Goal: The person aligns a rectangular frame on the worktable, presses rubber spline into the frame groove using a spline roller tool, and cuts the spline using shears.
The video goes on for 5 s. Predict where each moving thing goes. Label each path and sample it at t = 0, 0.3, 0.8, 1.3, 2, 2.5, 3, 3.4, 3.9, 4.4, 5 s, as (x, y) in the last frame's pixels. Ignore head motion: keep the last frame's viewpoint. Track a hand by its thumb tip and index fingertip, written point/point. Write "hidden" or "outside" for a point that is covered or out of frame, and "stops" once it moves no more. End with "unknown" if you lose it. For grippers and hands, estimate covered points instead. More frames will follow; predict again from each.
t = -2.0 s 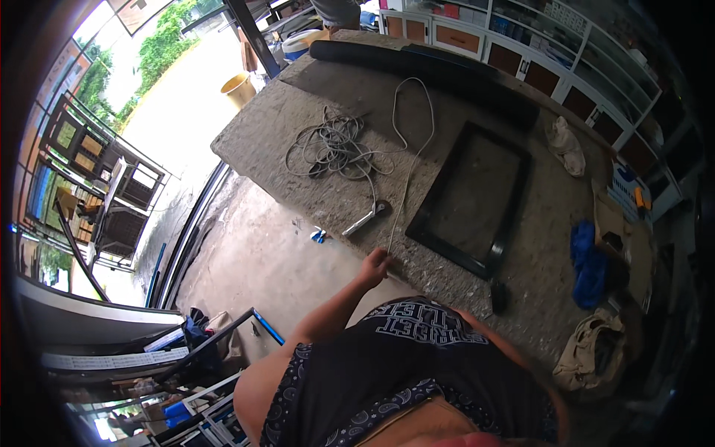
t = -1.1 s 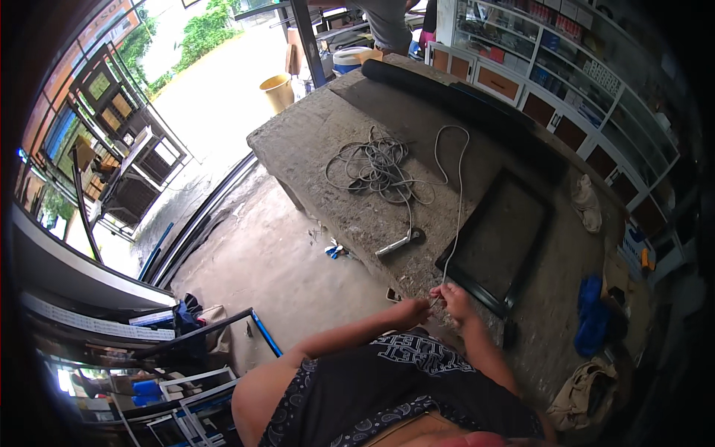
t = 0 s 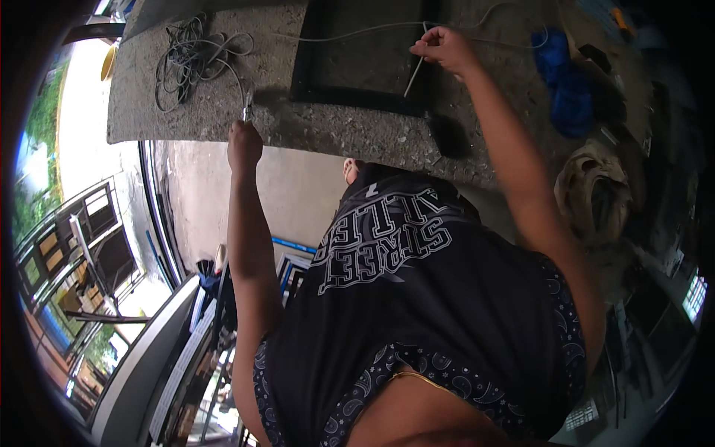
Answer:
gray rubber spline cord: (194, 58) (216, 43) (230, 37) (235, 31) (245, 23) (236, 18) (227, 13) (216, 24) (223, 18) (227, 17) (220, 23)
metal spline roller tool: (247, 112) (298, 139) (392, 97) (397, 105) (405, 99) (405, 96) (404, 101) (407, 101) (405, 103) (409, 96) (412, 61)
left hand: (253, 121)/(247, 126) (297, 155)/(311, 161) (385, 110)/(377, 120) (391, 122)/(376, 125) (405, 115)/(393, 117) (404, 113)/(389, 116) (406, 126)/(394, 129) (404, 121)/(397, 118) (402, 122)/(397, 121) (405, 110)/(396, 122) (410, 73)/(398, 85)
right hand: (414, 50)/(420, 44) (412, 57)/(412, 40) (408, 57)/(399, 37) (401, 62)/(393, 43) (423, 43)/(421, 40) unknown

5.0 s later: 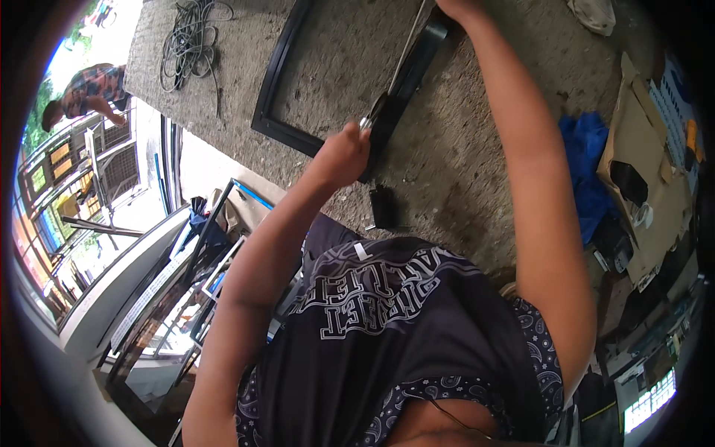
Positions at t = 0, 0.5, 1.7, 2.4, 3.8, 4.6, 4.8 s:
gray rubber spline cord: (189, 45) (189, 41) (193, 37) (197, 32) (190, 35) (185, 42) (188, 43)
metal spline roller tool: (368, 121) (371, 116) (401, 58) (421, 21) outside (302, 108) (249, 100)
left hand: (368, 130)/(356, 137) (371, 128)/(357, 137) (402, 60)/(388, 76) (423, 27)/(408, 45) outside/(427, 15) (305, 123)/(306, 127) (253, 108)/(252, 117)

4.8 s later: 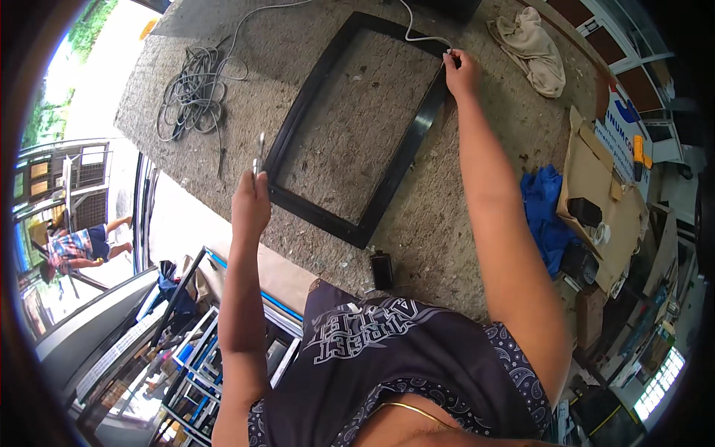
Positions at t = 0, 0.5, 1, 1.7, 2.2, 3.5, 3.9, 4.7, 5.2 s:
metal spline roller tool: (258, 163) (209, 173) (235, 170) stops
black-handled shears: hidden hidden (183, 122) (172, 119) (152, 178) (294, 180) (288, 178) (237, 127) (237, 127)
left hand: (262, 172)/(257, 181) (218, 181)/(215, 184) (189, 151)/(186, 150) (157, 134)/(151, 134) (98, 164)/(104, 172) (304, 222)/(299, 217) (294, 216)/(290, 212) (373, 162)/(377, 130) (408, 162)/(404, 126)
right hand: (444, 54)/(450, 53) (453, 52)/(459, 51) (458, 54)/(463, 54) (461, 61)/(472, 62) (478, 62)/(496, 61) (399, 137)/(411, 114) (405, 136)/(413, 117) (425, 97)/(464, 90) unknown

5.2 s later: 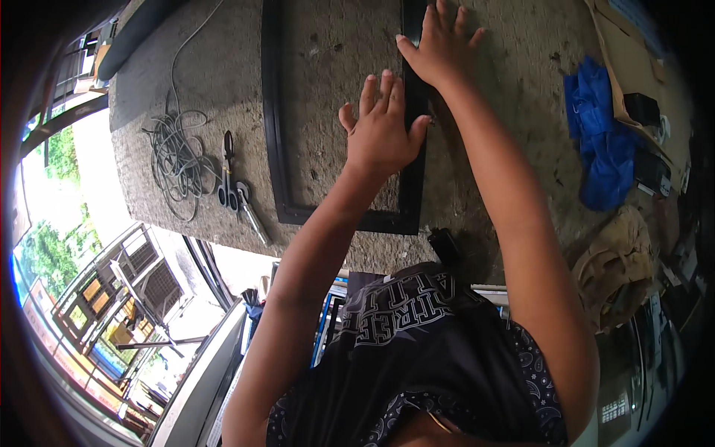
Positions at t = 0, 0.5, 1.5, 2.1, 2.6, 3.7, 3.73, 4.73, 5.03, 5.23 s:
gray rubber spline cord: (179, 162) (179, 162) (179, 162) (179, 162) (179, 162) (179, 162) (179, 162) (208, 139) (177, 163) (177, 163)
left hand: (420, 116)/(394, 77) (403, 125)/(389, 97) (413, 138)/(393, 105) (420, 156)/(391, 106) (281, 173)/(247, 153) (323, 101)/(313, 71) (331, 78)/(322, 44) (183, 239)/(179, 228) (122, 201)/(108, 204) (259, 152)/(240, 138)

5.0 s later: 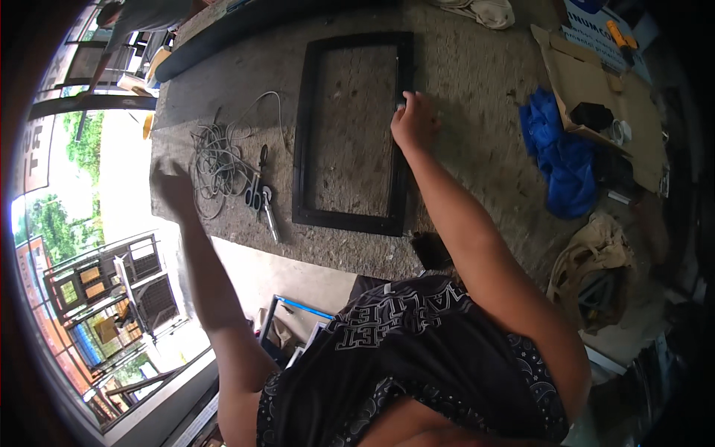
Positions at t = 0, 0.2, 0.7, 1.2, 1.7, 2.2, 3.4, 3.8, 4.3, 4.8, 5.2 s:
black rectangular screen frame: (353, 130) (364, 130) (357, 131) (353, 130) (344, 137) (341, 153) (332, 159) (357, 144) (348, 145) stops
left hand: (187, 153)/(175, 151) (300, 160)/(288, 146) (319, 168)/(305, 152) (321, 167)/(308, 151) (323, 164)/(312, 151) (317, 186)/(313, 182) (307, 186)/(301, 182) (307, 180)/(309, 180) (278, 180)/(284, 185) stops
right hand: (410, 107)/(418, 89) (423, 72)/(438, 59) (419, 60)/(438, 48) (422, 59)/(441, 53) (430, 85)/(445, 74) (361, 223)/(364, 208) (349, 218)/(354, 204) (413, 143)/(430, 145) (423, 102)/(401, 114) (417, 100)/(400, 113) (413, 102)/(402, 113)

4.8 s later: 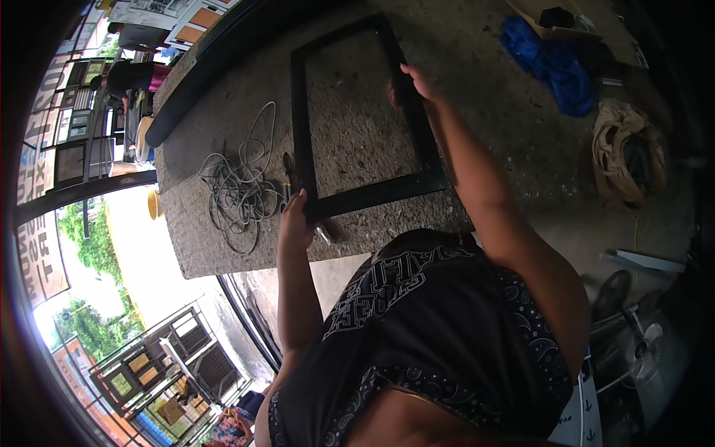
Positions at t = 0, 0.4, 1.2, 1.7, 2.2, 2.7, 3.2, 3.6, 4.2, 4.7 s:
left hand: (301, 190)/(309, 193) (303, 190)/(310, 192) (327, 193)/(319, 191) (334, 177)/(338, 178) (332, 162)/(335, 164) (335, 186)/(336, 191) (330, 191)/(312, 189) (336, 199)/(322, 189) (348, 187)/(332, 180) (352, 199)/(336, 191)
right hand: (400, 65)/(391, 82) (398, 67)/(392, 81) (408, 81)/(402, 93) (387, 221)/(376, 207) (381, 198)/(372, 180) (407, 221)/(403, 215) (435, 136)/(436, 132) (366, 49)/(364, 39) (383, 29)/(383, 28) (389, 37)/(398, 27)

